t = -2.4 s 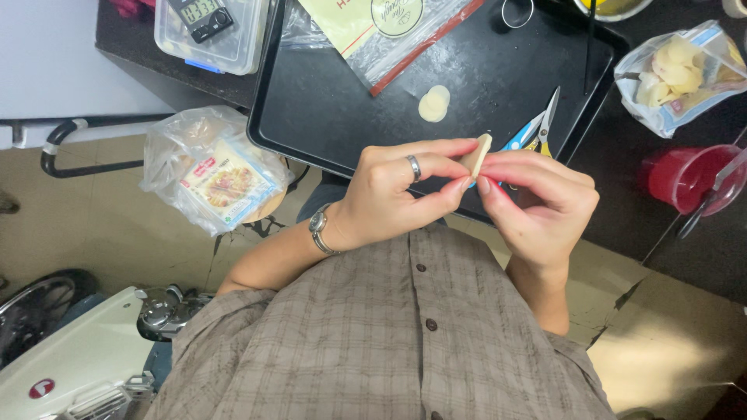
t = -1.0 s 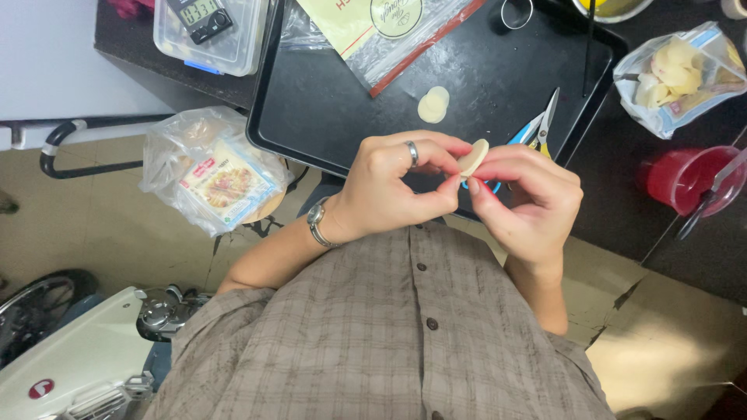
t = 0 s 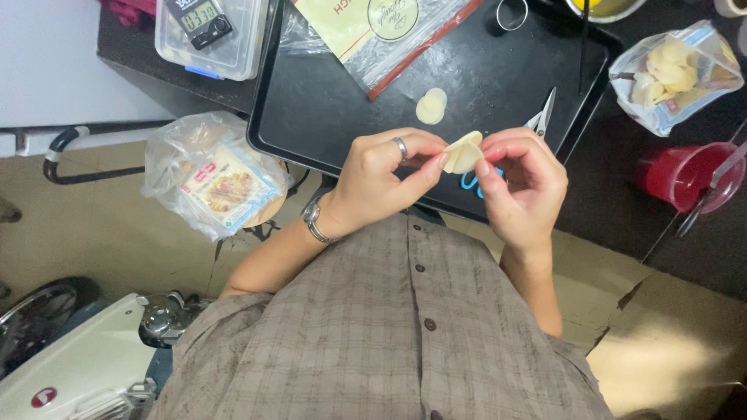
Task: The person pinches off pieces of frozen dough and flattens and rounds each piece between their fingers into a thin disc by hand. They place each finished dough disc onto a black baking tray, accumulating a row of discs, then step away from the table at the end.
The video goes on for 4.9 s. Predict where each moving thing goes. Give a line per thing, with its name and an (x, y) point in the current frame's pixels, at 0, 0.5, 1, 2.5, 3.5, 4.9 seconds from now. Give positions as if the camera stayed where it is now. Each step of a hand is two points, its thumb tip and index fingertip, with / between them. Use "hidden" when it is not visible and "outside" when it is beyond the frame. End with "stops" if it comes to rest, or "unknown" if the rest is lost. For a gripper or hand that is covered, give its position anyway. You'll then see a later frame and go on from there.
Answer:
thin stack of dough rounds: (460, 155) (443, 136) (455, 136) (467, 145) (461, 162) (471, 149)
thin dough disc: hidden (483, 130) hidden (414, 128) stops
left hand: (441, 158)/(444, 149) (425, 139)/(426, 135) (440, 148)/(444, 139) (455, 180)/(455, 163) (447, 174)/(445, 165) (455, 174)/(464, 157)
right hand: (474, 153)/(482, 154) (492, 127)/(498, 124) (456, 165)/(471, 148) (473, 167)/(477, 155) (473, 165)/(483, 164) (472, 168)/(478, 156)

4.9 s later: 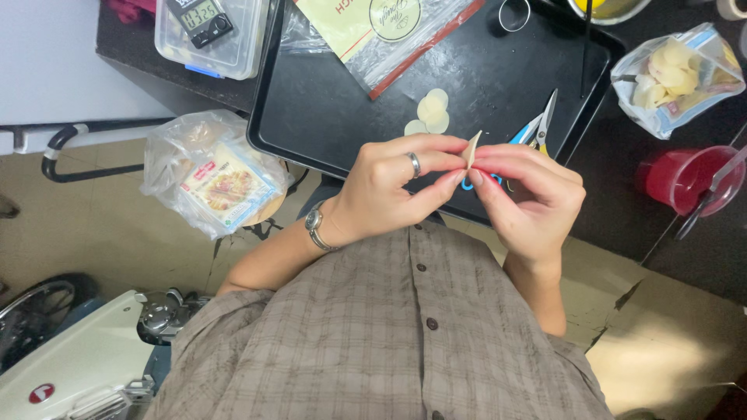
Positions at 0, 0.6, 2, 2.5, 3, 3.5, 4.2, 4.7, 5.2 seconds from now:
thin stack of dough rounds: (472, 152) (469, 155) (469, 166) (468, 149) (462, 144) (406, 121) (417, 125) (405, 137) (417, 109)
thin dough disc: hidden hidden hidden hidden hidden (473, 114) (435, 112) hidden hidden
left hand: (456, 177)/(465, 159) (453, 178)/(455, 167) (455, 182)/(454, 173) (458, 177)/(456, 152) (446, 155)/(451, 144) (405, 110)/(403, 109) (429, 131)/(431, 116) (420, 130)/(415, 127) (443, 98)/(438, 103)
right hand: (473, 171)/(479, 158) (470, 175)/(474, 165) (473, 180)/(476, 170) (464, 168)/(472, 162) (465, 175)/(478, 152) (486, 102)/(484, 96) (421, 114)/(430, 85) (412, 117)/(414, 83) (405, 91)/(400, 76)

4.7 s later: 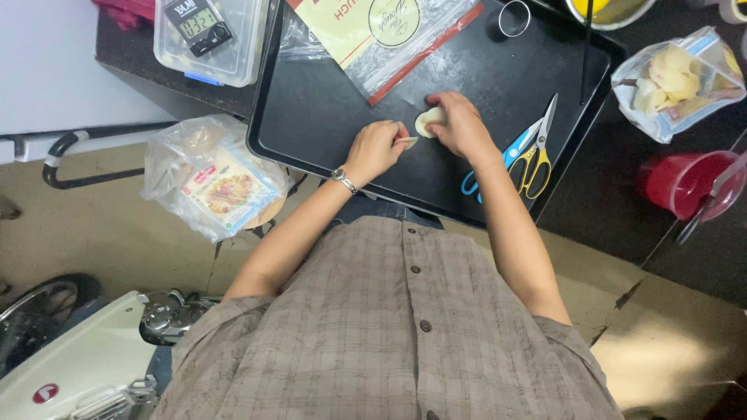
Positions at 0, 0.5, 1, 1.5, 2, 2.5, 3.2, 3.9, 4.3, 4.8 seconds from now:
red and cream frozen dough pouch: (379, 30) (379, 30) (379, 30) (372, 7) (371, 7) (502, 110) (509, 151) (450, 92) stops
clear zip bag of dough pieces: (300, 39) (300, 39) (300, 39) (300, 39) (300, 39) (300, 39) outside outside outside outside
thin stack of dough rounds: (405, 141) (417, 114) hidden hidden hidden hidden hidden hidden hidden hidden
small pile of dough discs: (430, 121) (423, 128) (446, 117) (434, 102) hidden hidden hidden hidden hidden hidden
left hand: (420, 134)/(415, 131) (443, 102)/(438, 108) (453, 106)/(453, 106) (419, 38)/(417, 31) (428, 60)/(423, 49) (379, 45)/(394, 19) (381, 40)/(383, 25) (389, 42)/(390, 42) (382, 36)/(385, 35) (369, 48)/(365, 41)
right hand: (411, 121)/(413, 87) (404, 96)/(399, 82) (454, 78)/(447, 71) (438, 61)/(429, 40) (376, 4)/outside (475, 94)/(492, 85) (466, 212)/(471, 227) unknown

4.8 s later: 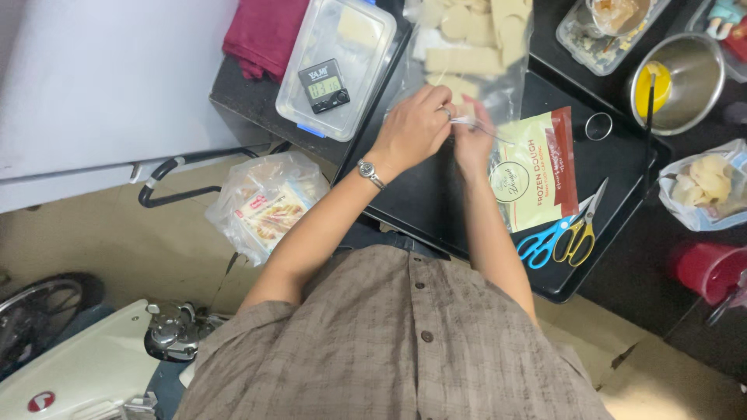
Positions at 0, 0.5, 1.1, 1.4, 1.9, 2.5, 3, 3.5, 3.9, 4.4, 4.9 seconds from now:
red and cream frozen dough pouch: (528, 171) (528, 171) (535, 173) (548, 178) (539, 170) (548, 167) (557, 170) stops
clear zip bag of dough pieces: (467, 54) (470, 87) stops
thick stack of dough rounds: hidden (456, 169) hidden hidden hidden (459, 170) (511, 203) (526, 232) (527, 231) (522, 231) (500, 235)
thin dough disc: hidden (482, 172) (449, 208) (485, 200) hidden hidden hidden hidden hidden hidden hidden
left hand: (457, 119)/(455, 113) (476, 159)/(469, 155) (483, 172)/(485, 171) (508, 189)/(505, 187) (497, 189)/(499, 180) (484, 160)/(496, 142) (495, 221)/(503, 205) (506, 257)/(504, 243) (509, 256)/(505, 243) (507, 260)/(499, 243) (491, 250)/(473, 238)
right hand: (443, 82)/(455, 47) (478, 132)/(466, 129) (453, 180)/(441, 178) (502, 176)/(493, 166) (473, 191)/(460, 191) (526, 136)/(558, 114) (504, 226)/(520, 216) (525, 255)/(536, 246) (527, 255)/(538, 244) (518, 256)/(532, 244) (546, 242)/(551, 238)

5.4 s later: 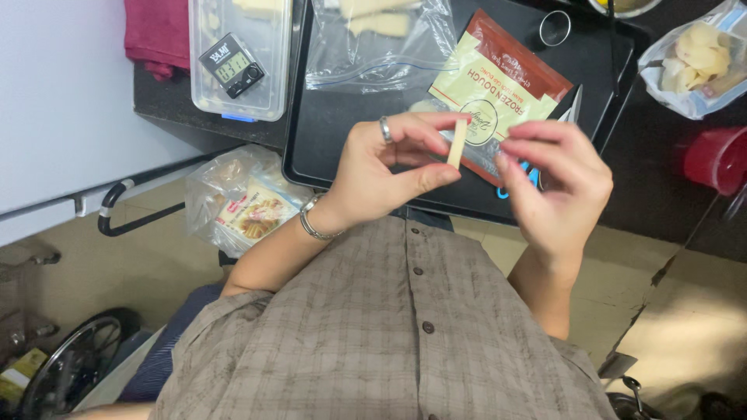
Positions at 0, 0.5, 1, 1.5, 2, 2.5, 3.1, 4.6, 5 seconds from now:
thick stack of dough rounds: (458, 145) (469, 165) (467, 164) (463, 173) (440, 170) (435, 141) (469, 156) (464, 160) (462, 163)
thin dough disc: hidden hidden hidden hidden (479, 174) (474, 156) hidden hidden hidden
left hand: (449, 173)/(446, 155) (455, 193)/(453, 176) (456, 191)/(451, 176) (448, 195)/(445, 181) (413, 161)/(445, 137) (413, 139)/(439, 107) (458, 185)/(456, 166) (455, 188)/(451, 175) (453, 187)/(447, 175)
right hand: (503, 161)/(511, 144) (474, 188)/(483, 176) (472, 191)/(480, 175) (475, 189)/(479, 181) (507, 179)/(504, 172) (495, 170)/(501, 163) (473, 184)/(478, 168) stops

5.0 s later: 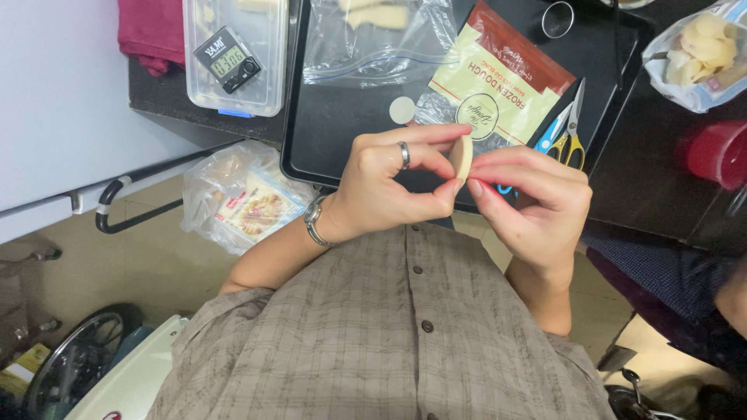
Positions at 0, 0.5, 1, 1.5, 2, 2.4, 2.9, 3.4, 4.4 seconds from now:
thick stack of dough rounds: (462, 159) (460, 154) (482, 159) (520, 165) (519, 155) (511, 146) (504, 156) (498, 171) (502, 151)
left hand: (453, 183)/(447, 171) (450, 182)/(446, 168) (470, 180)/(473, 163) (506, 185)/(507, 172) (508, 176)/(509, 163) (503, 170)/(503, 153) (494, 178)/(494, 163) (483, 182)/(483, 174) (498, 179)/(493, 164)
right hand: (472, 181)/(473, 167) (468, 183)/(473, 167) (481, 189)/(496, 180) (522, 194)/(532, 180) (514, 185)/(534, 166) (516, 169)/(527, 159) (509, 180)/(533, 155) (535, 161)/(537, 155) (508, 177)/(514, 168)

